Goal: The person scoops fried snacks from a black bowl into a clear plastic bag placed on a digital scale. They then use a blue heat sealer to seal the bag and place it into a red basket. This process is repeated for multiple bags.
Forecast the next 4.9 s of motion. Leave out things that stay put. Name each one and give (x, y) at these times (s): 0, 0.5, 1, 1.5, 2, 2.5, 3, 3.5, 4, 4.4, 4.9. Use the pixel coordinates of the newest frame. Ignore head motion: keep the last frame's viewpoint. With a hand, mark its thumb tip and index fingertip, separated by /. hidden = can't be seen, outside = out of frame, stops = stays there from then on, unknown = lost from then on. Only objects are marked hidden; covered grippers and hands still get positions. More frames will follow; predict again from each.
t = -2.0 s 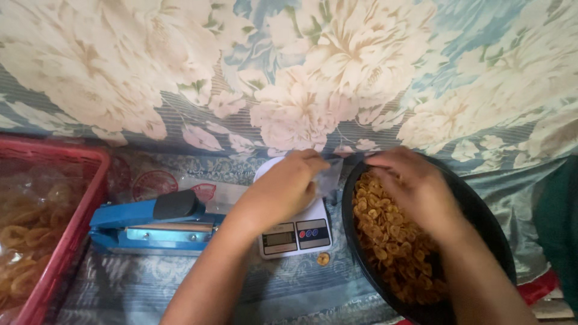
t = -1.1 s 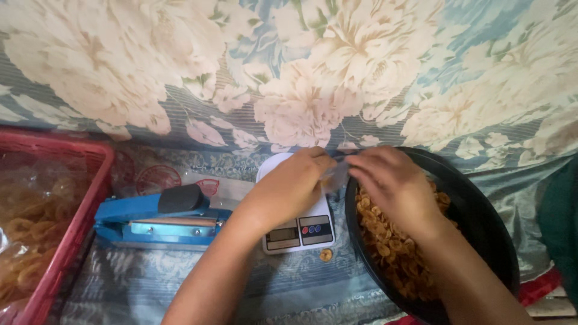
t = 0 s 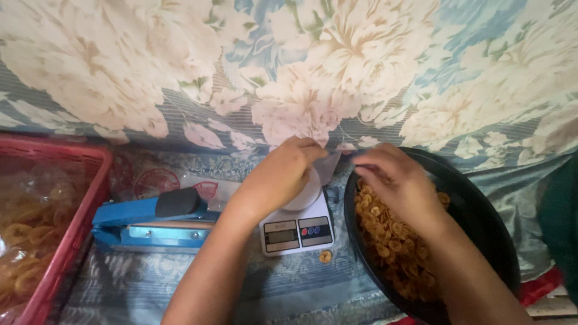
clear plastic bag: (326, 167) (325, 177) (331, 178) (330, 185) (329, 183) (327, 176) (331, 182) (331, 177) (334, 184) (326, 174) (330, 181)
left hand: (307, 169)/(324, 154) (306, 172)/(325, 164) (314, 177)/(335, 165) (313, 183)/(332, 176) (311, 181)/(333, 169) (307, 177)/(325, 162) (314, 181)/(335, 169) (310, 176)/(329, 163) (315, 183)/(336, 172) (305, 175)/(324, 160) (313, 181)/(333, 171)
right hand: (359, 175)/(356, 162) (371, 203)/(372, 197) (375, 192)/(374, 184) (339, 179)/(342, 167) (351, 172)/(342, 162) (369, 194)/(366, 179) (362, 177)/(365, 167) (365, 222)/(367, 214) (356, 181)/(355, 168) (362, 210)/(361, 198) (353, 178)/(352, 167)

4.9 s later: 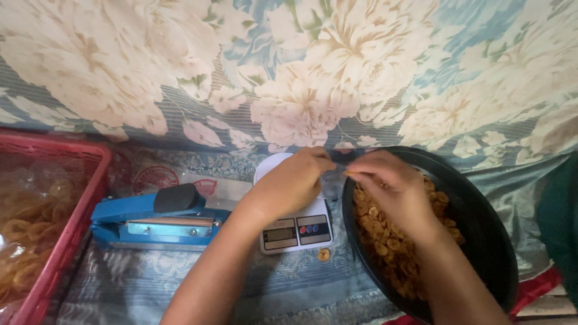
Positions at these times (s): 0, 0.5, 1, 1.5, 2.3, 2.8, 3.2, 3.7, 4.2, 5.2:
left hand: (315, 181)/(335, 171) (310, 182)/(327, 168) (315, 187)/(337, 174) (307, 177)/(323, 162) (318, 188)/(338, 174) (318, 186)/(334, 169) (328, 189)/(338, 180) (330, 193)/(344, 182) (327, 187)/(335, 176) (321, 179)/(337, 162)
right hand: (355, 179)/(354, 167) (363, 206)/(362, 193) (380, 178)/(372, 164) (371, 218)/(361, 205) (372, 180)/(367, 175) (371, 186)/(367, 178) (353, 204)/(339, 189) (339, 214)/(341, 221) (346, 208)/(328, 195) (367, 226)/(366, 217)

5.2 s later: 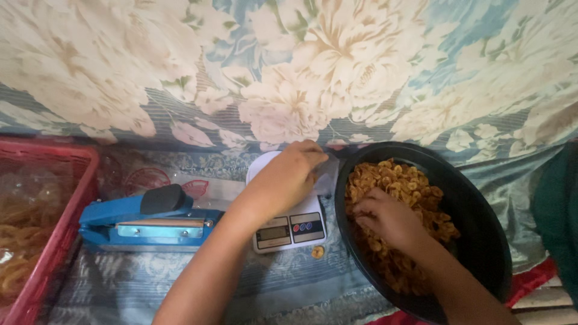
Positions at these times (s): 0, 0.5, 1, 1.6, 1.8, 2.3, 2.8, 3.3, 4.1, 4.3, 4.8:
right hand: (359, 222)/(358, 213) (354, 221)/(349, 208) (372, 222)/(362, 205) (368, 177)/(366, 167) (342, 173)/(340, 153) (358, 215)/(353, 207) (340, 178)/(333, 162) (378, 211)/(376, 202) (357, 205)/(350, 186) (355, 204)/(351, 186) (362, 195)/(357, 185)

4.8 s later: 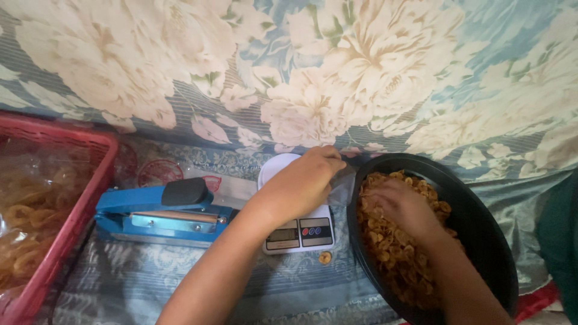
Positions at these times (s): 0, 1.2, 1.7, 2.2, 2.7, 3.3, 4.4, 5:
clear plastic bag: (341, 185) (343, 184) (352, 196) (340, 178) (349, 195) (334, 168) (343, 179) (346, 184)
left hand: (325, 186)/(344, 168) (328, 186)/(346, 174) (347, 199)/(359, 184) (325, 181)/(345, 160) (340, 193)/(357, 179) (323, 167)/(340, 145) (337, 181)/(345, 167) (335, 191)/(350, 167)
right hand: (377, 202)/(372, 192) (381, 204)/(378, 199) (367, 200)/(365, 176) (370, 214)/(368, 205) (364, 199)/(360, 179) (408, 263)/(423, 232) (404, 260)/(409, 246) (410, 218)/(415, 207)

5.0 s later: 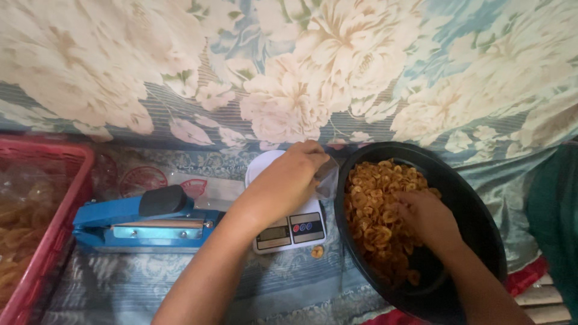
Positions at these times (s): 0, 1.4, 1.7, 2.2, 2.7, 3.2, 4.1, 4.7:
clear plastic bag: (325, 178) (323, 181) (329, 192) (318, 177) (324, 184) (325, 188) (324, 189) (302, 172)
left hand: (314, 185)/(328, 161) (312, 187)/(327, 166) (318, 199)/(335, 182) (310, 183)/(323, 161) (311, 190)/(328, 168) (319, 196)/(330, 179) (310, 189)/(329, 175) (292, 178)/(297, 167)
right hand: (395, 206)/(399, 195) (401, 208)/(397, 198) (359, 202)/(350, 188) (383, 231)/(389, 219) (389, 220)/(392, 215) (340, 191)/(334, 174) (380, 205)/(376, 193) (321, 186)/(329, 183)

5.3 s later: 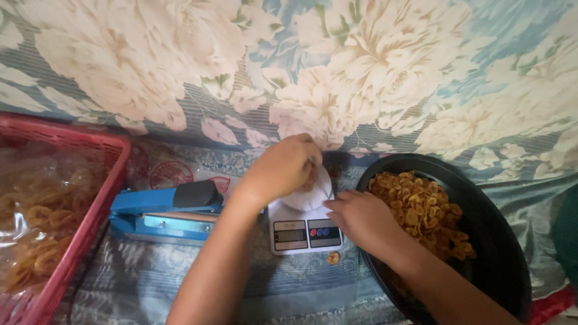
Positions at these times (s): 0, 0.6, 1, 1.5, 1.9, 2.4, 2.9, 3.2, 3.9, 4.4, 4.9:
clear plastic bag: (316, 179) (324, 182) (298, 171) (324, 180) (329, 176) (332, 180) (326, 177) (326, 175) (329, 175) (320, 174) (294, 169)
fried banana chip: hidden hidden hidden hidden (409, 229) (380, 186) hidden hidden hidden hidden hidden
left hand: (307, 167)/(315, 165) (316, 184)/(320, 168) (320, 187)/(329, 172) (322, 167)/(326, 165) (325, 177)/(336, 169) (326, 176)/(339, 172) (318, 171)/(334, 166) (317, 171)/(333, 165) (323, 173)/(338, 166) (318, 171)/(326, 161) (318, 193)/(323, 196)
right hand: (331, 218)/(328, 207) (434, 241)/(441, 232) (410, 252)/(421, 233) (442, 216)/(434, 204) (416, 236)/(419, 229) (400, 193)/(398, 180) (408, 205)/(407, 194) (402, 231)/(405, 222) (429, 210)/(427, 197) (347, 190)/(333, 166) (368, 201)/(363, 187)

